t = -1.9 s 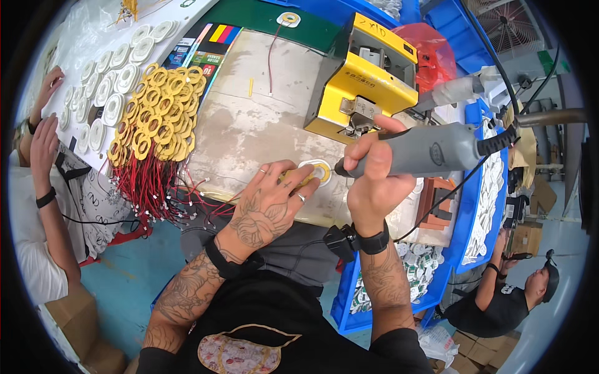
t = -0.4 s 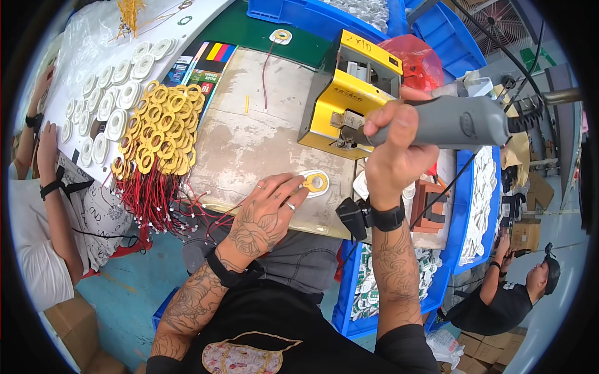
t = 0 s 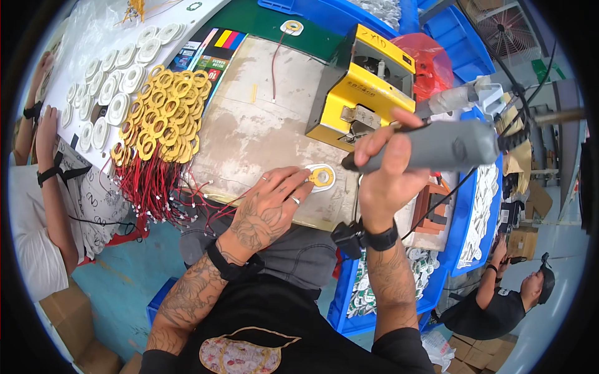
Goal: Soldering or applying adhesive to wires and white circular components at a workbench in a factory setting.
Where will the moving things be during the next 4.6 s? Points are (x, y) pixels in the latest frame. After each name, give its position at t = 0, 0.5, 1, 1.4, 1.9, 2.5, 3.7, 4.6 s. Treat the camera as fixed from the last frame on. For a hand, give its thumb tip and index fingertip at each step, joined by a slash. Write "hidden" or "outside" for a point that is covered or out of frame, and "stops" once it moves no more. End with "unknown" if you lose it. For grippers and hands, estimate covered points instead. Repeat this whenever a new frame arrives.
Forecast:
grey electric screwdriver: (432, 147) (390, 163) (435, 169) (437, 158) (437, 158) (437, 158) (437, 158) (452, 211)
white plastic housing: (320, 177) (317, 178) (314, 174) (269, 161) (288, 33) stops
yellow ring board with wires: (322, 176) (317, 177) (315, 172) (270, 162) (289, 32) stops
white plastic housing: hidden hidden hidden hidden hidden (393, 188) (322, 185) (322, 185)
yellow ring board with wires: hidden hidden hidden (250, 186) (230, 188) (254, 191) (283, 189) (316, 177)
yellow ring board with wires: hidden hidden hidden hidden hidden hidden (265, 206) (296, 190)
left hand: (290, 199)/(309, 184) (293, 201)/(310, 183) (287, 199)/(304, 183) (254, 204)/(248, 190) (229, 205)/(222, 188) (251, 203)/(246, 181) (272, 213)/(280, 189) (302, 199)/(311, 180)
right hand: (398, 135)/(393, 110) (345, 158)/(347, 137) (393, 177)/(422, 145) (263, 182)/(269, 173) (283, 39)/(297, 36) (387, 197)/(403, 191) (341, 181)/(417, 163) (418, 208)/(460, 179)

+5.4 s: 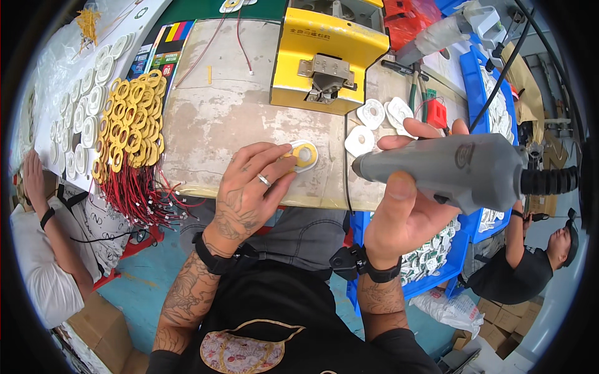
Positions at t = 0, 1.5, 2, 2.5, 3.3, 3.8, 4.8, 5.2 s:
grey electric screwdriver: (445, 169) (461, 86) (435, 3) (398, 41) (347, 116) (442, 40) (285, 116) (307, 114)
left hand: (287, 176)/(292, 159) (271, 182)/(297, 161) (273, 183)/(297, 162) (277, 184)/(298, 161) (279, 185)/(300, 163) stops
right hand: (398, 176)/(458, 122) (418, 110)/(420, 47) (387, 18)/(377, 1) (352, 72)/(357, 44) (329, 137)/(337, 113) (381, 62)/(394, 27) (306, 128)/(318, 98) (302, 126)/(310, 104)

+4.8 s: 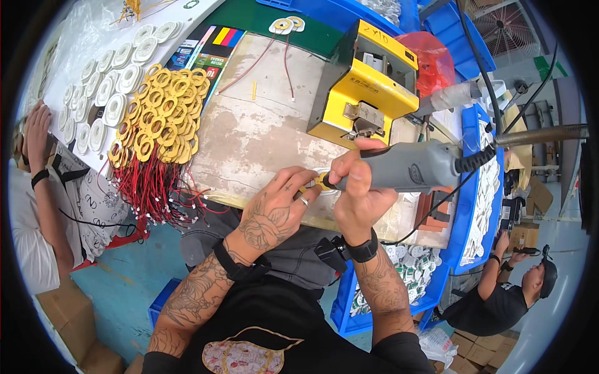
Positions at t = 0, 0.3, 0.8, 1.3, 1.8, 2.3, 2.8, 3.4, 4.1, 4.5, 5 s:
grey electric screwdriver: (402, 167) (407, 167) (500, 146) (500, 146) (500, 146) (500, 146) (500, 146) (500, 146) (484, 193) (475, 201) (468, 197)
white plastic housing: (325, 181) (325, 181) (294, 181) (272, 28) (277, 25) (294, 21) stops
yellow ring board with wires: (324, 180) (324, 182) (297, 178) (271, 27) (278, 25) (294, 20) stops
white plastic housing: (373, 180) (373, 180) (373, 180) (373, 180) (373, 180) (373, 180) (358, 182) (339, 186) (329, 181) stops
yellow ring board with wires: hidden hidden (277, 191) (234, 191) (230, 196) (245, 215) (281, 216) (271, 211) (325, 184) stops
left hand: (301, 202)/(318, 188) (303, 202)/(317, 187) (277, 209)/(273, 197) (237, 204)/(220, 181) (238, 208)/(223, 183) (252, 224)/(246, 214) (277, 234)/(278, 208) (269, 228)/(270, 204) (318, 197)/(320, 177) (322, 191)/(323, 168) (322, 191)/(324, 171)
right hand: (353, 163)/(359, 139) (348, 160)/(350, 142) (304, 216)/(311, 204) (266, 40)/(268, 45) (261, 42)/(277, 34) (209, 115)/(215, 80) (370, 200)/(380, 191) (326, 193)/(357, 176) (392, 183)/(438, 150) (401, 196)/(444, 166) (394, 199)/(436, 166)

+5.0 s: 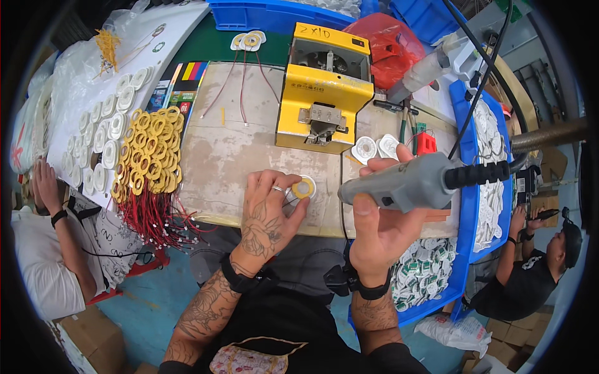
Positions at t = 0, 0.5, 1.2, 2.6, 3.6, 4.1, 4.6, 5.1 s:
grey electric screwdriver: (401, 184) (395, 186) (400, 174) (353, 159) (387, 93) (344, 160) (322, 165) (331, 162)
right hand: (354, 198)/(406, 153) (340, 204)/(397, 157) (364, 191)/(405, 139) (333, 156)/(343, 128) (343, 90)/(354, 71) (317, 156)/(327, 122) (295, 167)/(303, 143) (297, 166)/(305, 143)

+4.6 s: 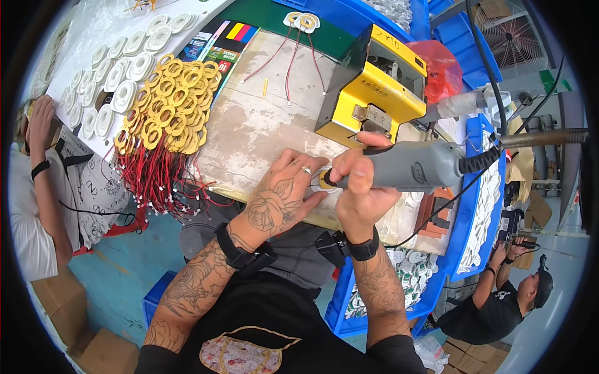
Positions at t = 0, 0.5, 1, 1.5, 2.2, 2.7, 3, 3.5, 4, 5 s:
grey electric screwdriver: (404, 166) (399, 165) (455, 264) (453, 223) (441, 166) (441, 166) (441, 166) (441, 166) (441, 166) (459, 186)
white plastic housing: (324, 180) (323, 178) (292, 18) (278, 23) stops
yellow ring board with wires: (327, 180) (327, 178) (292, 17) (279, 22) stops
bunch of wired yellow ring boards: hidden hidden hidden hidden (142, 121) (83, 86) (29, 217) (65, 215) (246, 223) (320, 183)
white plastic housing: (393, 159) (393, 159) (393, 159) (393, 159) (393, 159) (393, 159) (393, 159) (393, 159) (380, 179) (327, 173)
left hand: (320, 196)/(325, 161) (320, 195)/(322, 165) (303, 21)/(271, 9) unknown
right hand: (356, 159)/(357, 137) (352, 158)/(357, 138) (418, 270)/(422, 220) (429, 216)/(449, 177) (403, 223)/(437, 189) (405, 208)/(431, 184) (412, 198)/(432, 178) (395, 176)/(414, 159) (368, 193)/(398, 170) (406, 186)/(454, 152)

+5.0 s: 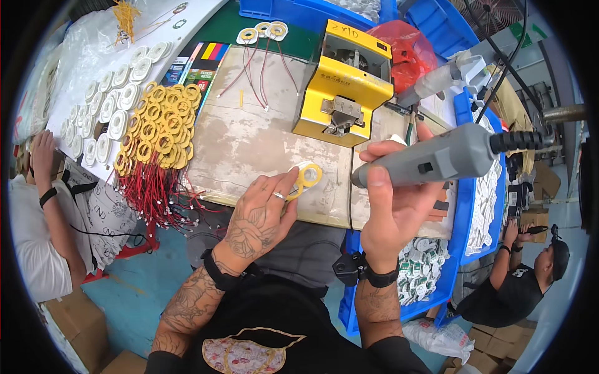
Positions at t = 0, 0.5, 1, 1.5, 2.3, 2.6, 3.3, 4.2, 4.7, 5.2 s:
grey electric screwdriver: (431, 160) (431, 180) (430, 182) (426, 183) (443, 140) (422, 86) (386, 139) (427, 90) (385, 136) (369, 144)
bunch of wired yellow ring boards: (301, 181) (297, 181) (292, 167) (291, 168) (290, 168) (286, 168) (286, 169) (295, 171) stops
left hand: (289, 202)/(298, 171) (281, 205)/(295, 182) (271, 191)/(296, 172) (273, 189)/(298, 171) (273, 191)/(298, 173) (274, 192)/(298, 174) (282, 196)/(298, 174) stops
right hand: (374, 169)/(424, 127) (379, 180)/(426, 145) (377, 179)/(424, 144) (372, 181)/(418, 144) (415, 147)/(423, 98) (387, 76)/(381, 66) (341, 138)/(350, 113) (395, 78)/(391, 63) (339, 139)/(345, 110) (323, 147)/(331, 121)

